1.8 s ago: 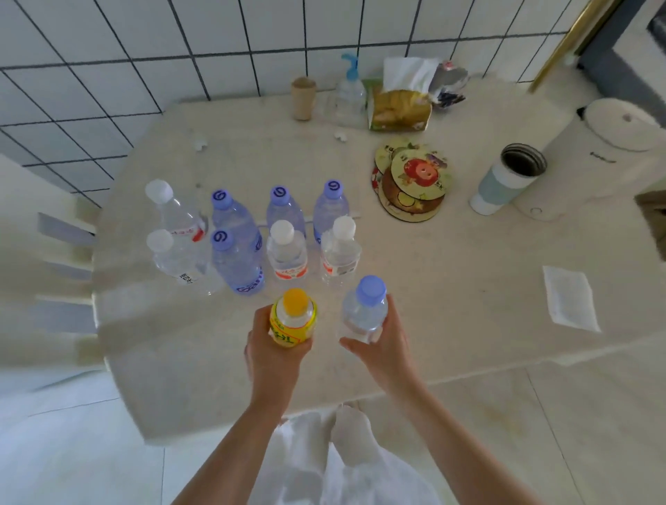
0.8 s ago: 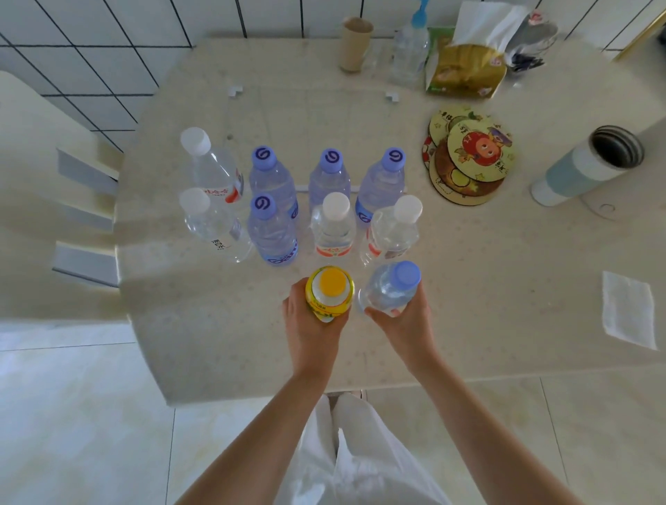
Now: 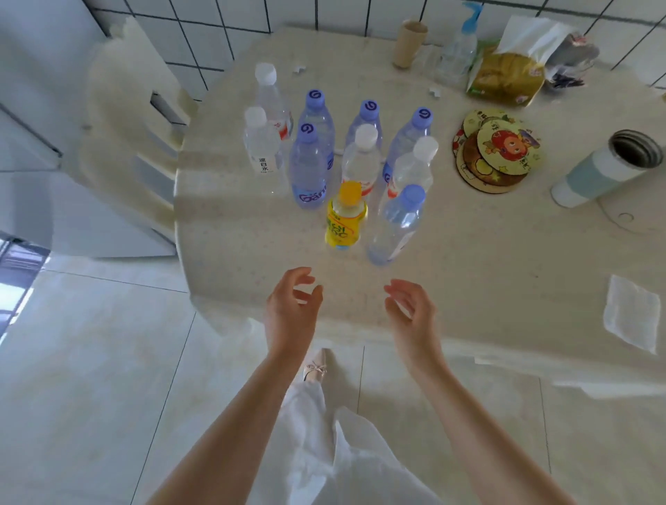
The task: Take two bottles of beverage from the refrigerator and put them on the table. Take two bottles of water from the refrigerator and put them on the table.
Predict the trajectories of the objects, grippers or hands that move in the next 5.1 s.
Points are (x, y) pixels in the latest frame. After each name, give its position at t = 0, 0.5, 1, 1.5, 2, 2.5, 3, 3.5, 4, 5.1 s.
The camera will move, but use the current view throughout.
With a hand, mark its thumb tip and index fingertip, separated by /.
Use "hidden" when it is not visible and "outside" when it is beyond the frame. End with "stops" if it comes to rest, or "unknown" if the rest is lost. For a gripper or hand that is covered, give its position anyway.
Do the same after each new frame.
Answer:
left hand: (319, 288)/(313, 272) outside outside outside outside outside outside outside outside outside
right hand: (389, 302)/(390, 285) (292, 477)/(286, 448) outside outside outside outside outside outside outside outside

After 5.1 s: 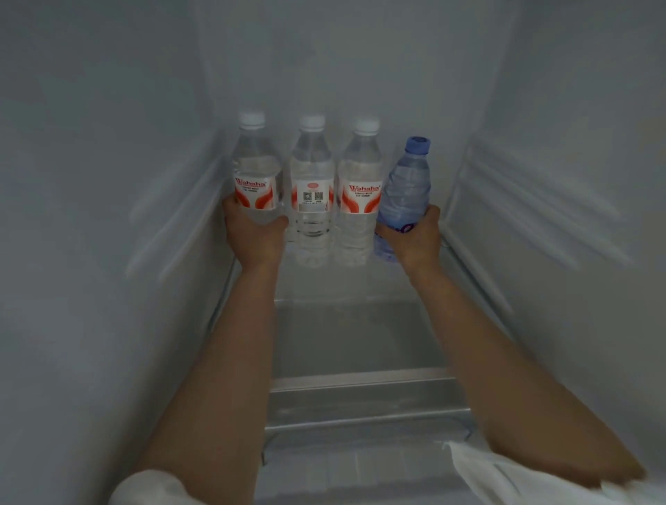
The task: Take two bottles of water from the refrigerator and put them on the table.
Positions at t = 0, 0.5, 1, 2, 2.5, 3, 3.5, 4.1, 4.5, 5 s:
red-label water bottle with white cap: (258, 187) (258, 218) (291, 382) hidden hidden hidden hidden hidden hidden outside
blue Ganten water bottle: (404, 198) (420, 231) (511, 374) hidden hidden hidden hidden hidden hidden outside
left hand: (287, 218)/(248, 198) (294, 253)/(250, 232) (351, 435)/(290, 390) unknown
right hand: (372, 219)/(405, 217) (389, 262)/(423, 246) (442, 447)/(510, 390) unknown

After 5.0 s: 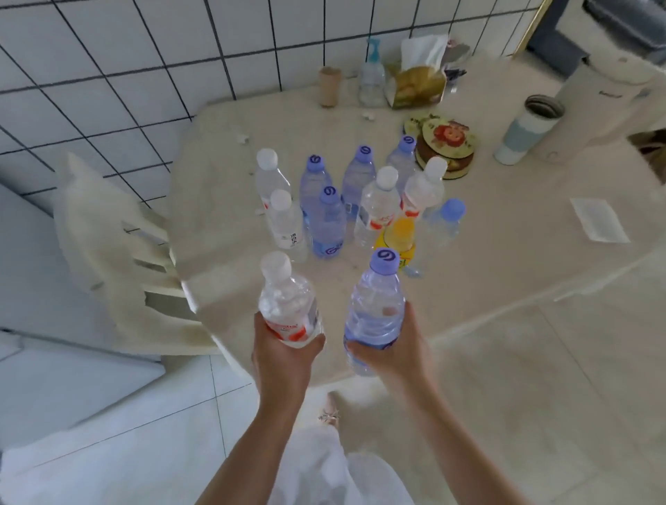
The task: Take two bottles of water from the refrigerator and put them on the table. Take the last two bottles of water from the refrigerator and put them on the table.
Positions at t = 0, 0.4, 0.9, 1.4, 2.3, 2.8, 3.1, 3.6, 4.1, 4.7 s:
red-label water bottle with white cap: (289, 305) (286, 253) (294, 258) (294, 264) (300, 262) (300, 262) (300, 262) hidden hidden hidden
blue Ganten water bottle: (375, 310) (348, 246) (342, 251) (342, 257) (346, 258) (346, 258) (346, 258) hidden hidden hidden
left hand: (329, 338)/(283, 303) (319, 279)/(280, 265) (321, 267)/(280, 264) (323, 276)/(281, 271) (302, 323)/(293, 307) outside outside outside outside outside
right hand: (349, 346)/(372, 313) (326, 273)/(347, 252) (321, 271)/(345, 237) (325, 276)/(340, 242) (355, 306)/(357, 290) (397, 496)/(382, 466) outside outside outside outside

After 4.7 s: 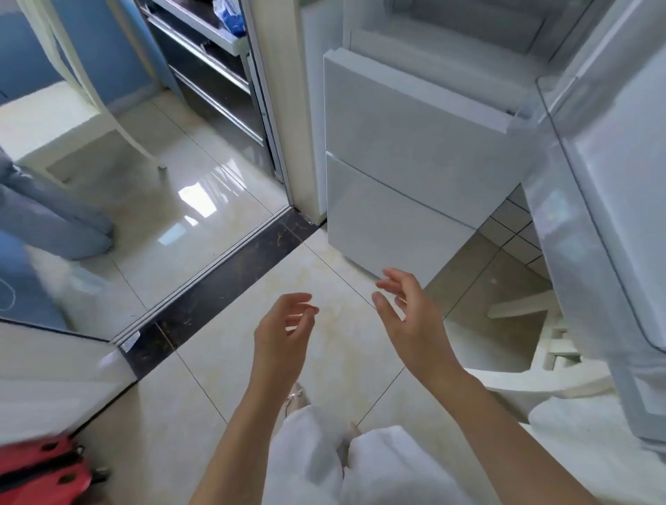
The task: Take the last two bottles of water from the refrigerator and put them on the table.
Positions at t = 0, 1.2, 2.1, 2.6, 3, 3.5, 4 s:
left hand: (305, 311)/(312, 299) outside outside outside outside outside outside
right hand: (376, 292)/(380, 271) outside outside outside outside outside outside

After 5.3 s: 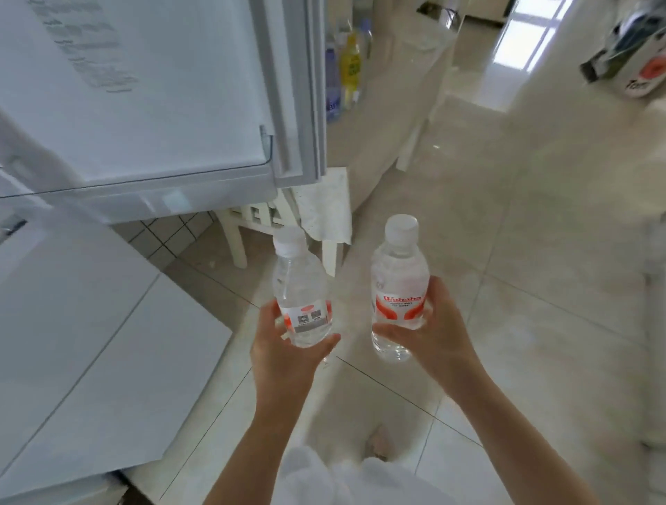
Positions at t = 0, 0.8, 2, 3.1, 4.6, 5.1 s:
red-label water bottle with white cap: (303, 294) (421, 180) (424, 71) (374, 79) stops
red-label water bottle with white cap: (399, 288) (494, 188) (461, 56) (386, 61) stops
left hand: (340, 340)/(296, 303) (437, 219)/(412, 191) (445, 92)/(419, 75) (388, 85)/(367, 77) (412, 73)/(407, 71) (466, 124)/(462, 119)
right hand: (369, 332)/(402, 280) (467, 212)/(492, 193) (455, 82)/(458, 59) (391, 81)/(382, 61) (417, 65)/(409, 67) (459, 94)/(445, 97)

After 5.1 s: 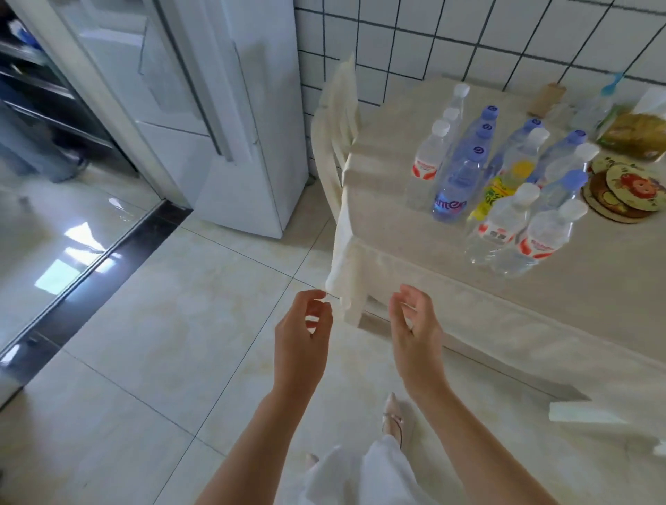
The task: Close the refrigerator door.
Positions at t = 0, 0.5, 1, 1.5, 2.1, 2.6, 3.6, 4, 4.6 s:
white refrigerator door: (187, 73) (187, 73) (187, 73) (176, 41) (127, 33) (118, 7) outside outside outside
left hand: (326, 307)/(328, 296) (215, 257)/(214, 246) (219, 125)/(186, 92) (193, 116)/(140, 72) (68, 116)/(19, 67) (9, 91)/outside outside outside outside
right hand: (394, 297)/(399, 285) (275, 226)/(281, 215) (206, 56)/(223, 41) (147, 56)/(173, 39) (9, 59)/(40, 35) outside (13, 13)/outside outside outside

